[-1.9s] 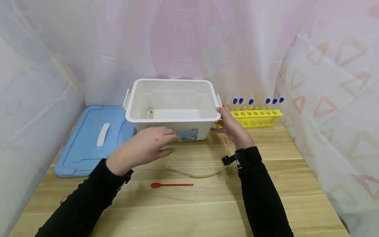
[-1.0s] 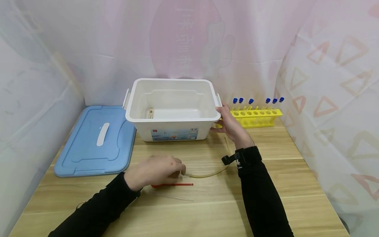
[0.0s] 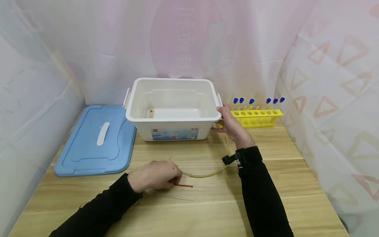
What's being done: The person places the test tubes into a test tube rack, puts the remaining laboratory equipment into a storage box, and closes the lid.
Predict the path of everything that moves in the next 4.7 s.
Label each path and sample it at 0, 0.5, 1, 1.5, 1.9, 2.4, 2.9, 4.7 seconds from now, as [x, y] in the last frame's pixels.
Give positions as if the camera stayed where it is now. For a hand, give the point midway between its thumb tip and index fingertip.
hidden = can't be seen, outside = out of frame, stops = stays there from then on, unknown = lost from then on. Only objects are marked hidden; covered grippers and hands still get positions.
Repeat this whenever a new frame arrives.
red plastic lab spoon: [175, 184] [176, 177] [176, 162] [174, 142] [168, 131] [162, 110] [160, 99] [160, 114]
left hand: [167, 183] [168, 176] [167, 163] [167, 145] [161, 134] [156, 115] [154, 105] [152, 115]

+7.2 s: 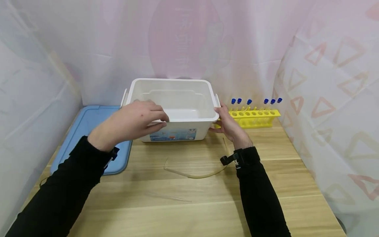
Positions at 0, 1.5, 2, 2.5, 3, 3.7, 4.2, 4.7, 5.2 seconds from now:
clear plastic pipette: [168, 197] [168, 197] [168, 197] [167, 197] [169, 192] [174, 178] [178, 151] [178, 130] [172, 111]

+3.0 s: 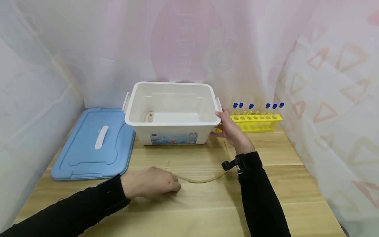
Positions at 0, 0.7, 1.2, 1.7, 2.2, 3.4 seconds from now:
clear plastic pipette: [170, 196] [175, 181] [179, 155] [180, 134] [174, 115] hidden
left hand: [165, 193] [171, 178] [176, 156] [176, 135] [170, 116] [158, 112]

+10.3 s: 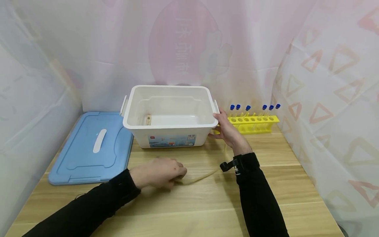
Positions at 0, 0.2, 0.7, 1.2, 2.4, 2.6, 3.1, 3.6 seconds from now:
yellowish rubber tubing with glass ends: [197, 180] [196, 179] [198, 168] [193, 149] [190, 89] [185, 76] [181, 74] [182, 90]
left hand: [170, 179] [169, 174] [164, 163] [166, 150] [160, 103] [157, 93] [156, 93] [157, 102]

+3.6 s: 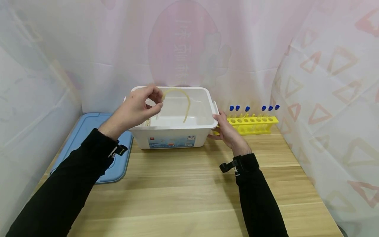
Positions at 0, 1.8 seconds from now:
yellowish rubber tubing with glass ends: [182, 92] [175, 119]
left hand: [157, 103] [157, 134]

